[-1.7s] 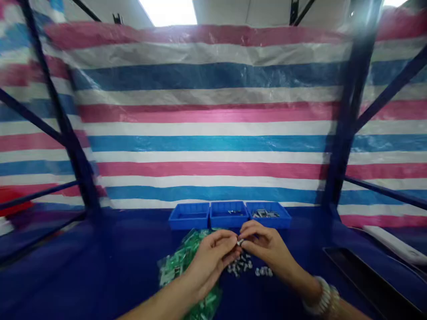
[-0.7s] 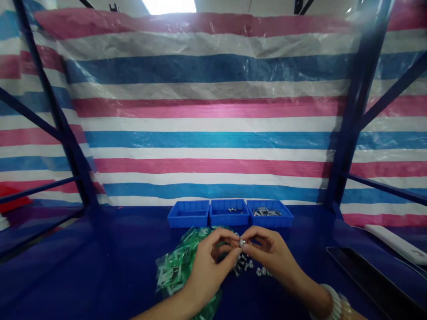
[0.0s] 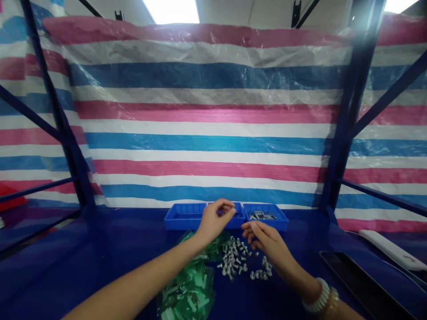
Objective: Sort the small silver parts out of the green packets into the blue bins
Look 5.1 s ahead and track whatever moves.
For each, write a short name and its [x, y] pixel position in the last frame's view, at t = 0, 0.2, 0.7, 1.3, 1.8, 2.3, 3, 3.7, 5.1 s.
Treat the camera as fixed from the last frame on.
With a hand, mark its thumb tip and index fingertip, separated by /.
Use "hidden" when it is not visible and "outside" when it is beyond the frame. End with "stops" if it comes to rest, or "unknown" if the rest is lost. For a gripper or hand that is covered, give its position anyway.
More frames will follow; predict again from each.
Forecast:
left hand: [235, 210]/[236, 208] [240, 204]/[239, 205] [229, 237]/[240, 236] [238, 253]/[235, 249] [235, 256]/[236, 243] [236, 254]/[234, 248] [235, 233]/[236, 231] [228, 247]/[239, 242] [237, 259]/[234, 252]
right hand: [250, 221]/[242, 229] [253, 221]/[248, 224] [254, 254]/[250, 252] [239, 250]/[238, 246] [237, 255]/[237, 253] [238, 252]/[238, 249] [249, 242]/[241, 231] [258, 253]/[254, 254] [240, 257]/[235, 255]

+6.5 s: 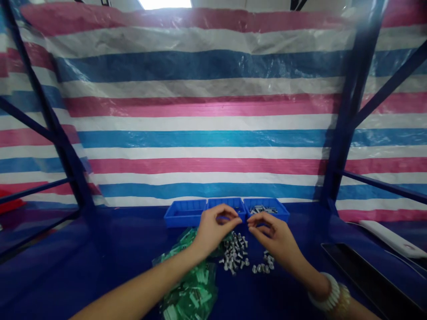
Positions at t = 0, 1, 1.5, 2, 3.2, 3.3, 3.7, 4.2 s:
small silver screw: hidden [243, 233] [239, 243] [236, 245] hidden hidden hidden hidden
small silver screw: hidden hidden hidden hidden [283, 255] [283, 255] [263, 251] [237, 245]
left hand: [241, 220]/[240, 218] [241, 244]/[239, 245] [235, 241]/[233, 242] [236, 250]/[233, 238] [240, 207]/[239, 201] [240, 206]/[239, 200] [235, 245]/[236, 241] [236, 245]/[233, 244]
right hand: [251, 228]/[248, 225] [243, 233]/[242, 230] [238, 248]/[236, 241] [236, 245]/[236, 249] [262, 221]/[258, 219] [269, 233]/[264, 230] [285, 251]/[279, 250] [237, 246]/[237, 241]

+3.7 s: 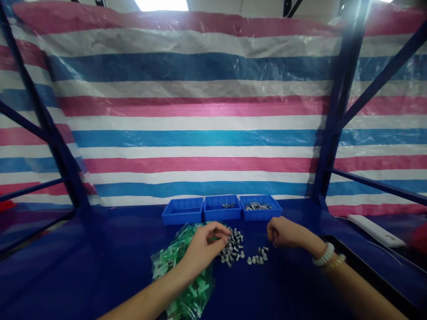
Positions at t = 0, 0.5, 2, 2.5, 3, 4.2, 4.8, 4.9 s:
small silver screw: [257, 244] [232, 240] [233, 243] hidden hidden hidden hidden hidden
left hand: [230, 239]/[231, 236] [231, 239]/[228, 238] [234, 244]/[228, 238] [232, 200]/[232, 195] [226, 225]/[226, 225] [236, 245]/[235, 237] [235, 236]/[235, 235] [235, 235]/[235, 233]
right hand: [277, 244]/[272, 243] [232, 239]/[232, 235] [234, 247]/[231, 245] [252, 220]/[246, 220] [246, 238]/[240, 236] [235, 234]/[238, 242] [241, 238]/[237, 238] [241, 236]/[238, 234]

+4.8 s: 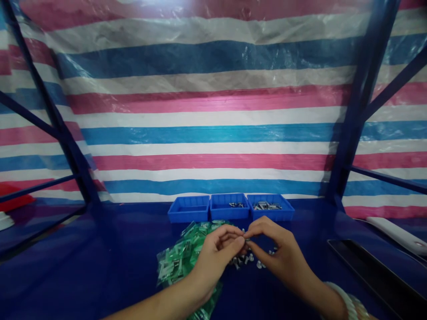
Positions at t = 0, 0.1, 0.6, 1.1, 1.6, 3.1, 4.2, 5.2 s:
left hand: [244, 238]/[244, 236] [244, 237]/[244, 234] [248, 242]/[243, 236] [244, 198]/[243, 195] [236, 237]/[242, 229] [236, 252]/[238, 245] [245, 251]/[240, 241] [237, 218]/[244, 218]
right hand: [251, 240]/[246, 240] [251, 238]/[247, 236] [251, 242]/[243, 242] [268, 212]/[260, 204] [280, 244]/[265, 242] [238, 249]/[242, 250] [242, 248]/[242, 230] [255, 248]/[250, 249]

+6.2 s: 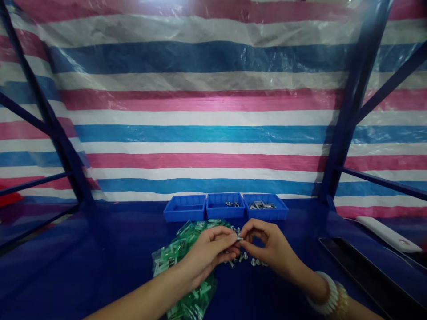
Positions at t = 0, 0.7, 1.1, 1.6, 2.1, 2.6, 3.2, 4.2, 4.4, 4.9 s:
left hand: [239, 235]/[237, 240] [240, 245]/[238, 233] [242, 245]/[239, 240] [239, 246]/[243, 246] [240, 234]/[238, 232] [236, 210]/[240, 209] [240, 232]/[236, 234] [240, 242]/[239, 237] [236, 238]/[234, 229] [241, 217]/[242, 211]
right hand: [240, 243]/[240, 241] [238, 240]/[239, 242] [239, 244]/[236, 240] [241, 244]/[236, 243] [246, 239]/[241, 236] [252, 237]/[242, 232] [242, 235]/[237, 229] [240, 239]/[240, 238] [239, 237]/[240, 234] [250, 222]/[249, 218]

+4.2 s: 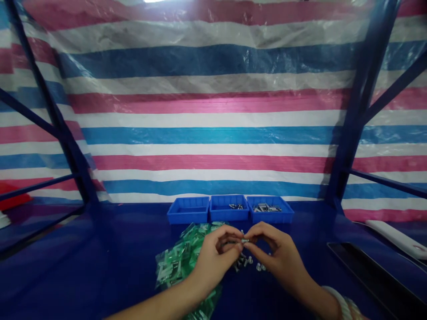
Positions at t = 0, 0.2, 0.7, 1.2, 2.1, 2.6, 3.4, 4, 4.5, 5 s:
left hand: [246, 246]/[244, 240] [241, 241]/[239, 232] [246, 219]/[247, 214] [236, 221]/[242, 214] [245, 246]/[240, 241] [244, 248]/[241, 242] [247, 246]/[242, 242] [235, 214]/[240, 210] [231, 233]/[236, 231] [246, 240]/[242, 241]
right hand: [246, 242]/[245, 241] [244, 240]/[246, 238] [256, 225]/[254, 221] [253, 238]/[239, 233] [247, 240]/[243, 228] [245, 248]/[244, 247] [247, 247]/[244, 246] [255, 237]/[249, 235] [252, 237]/[246, 236] [249, 244]/[247, 240]

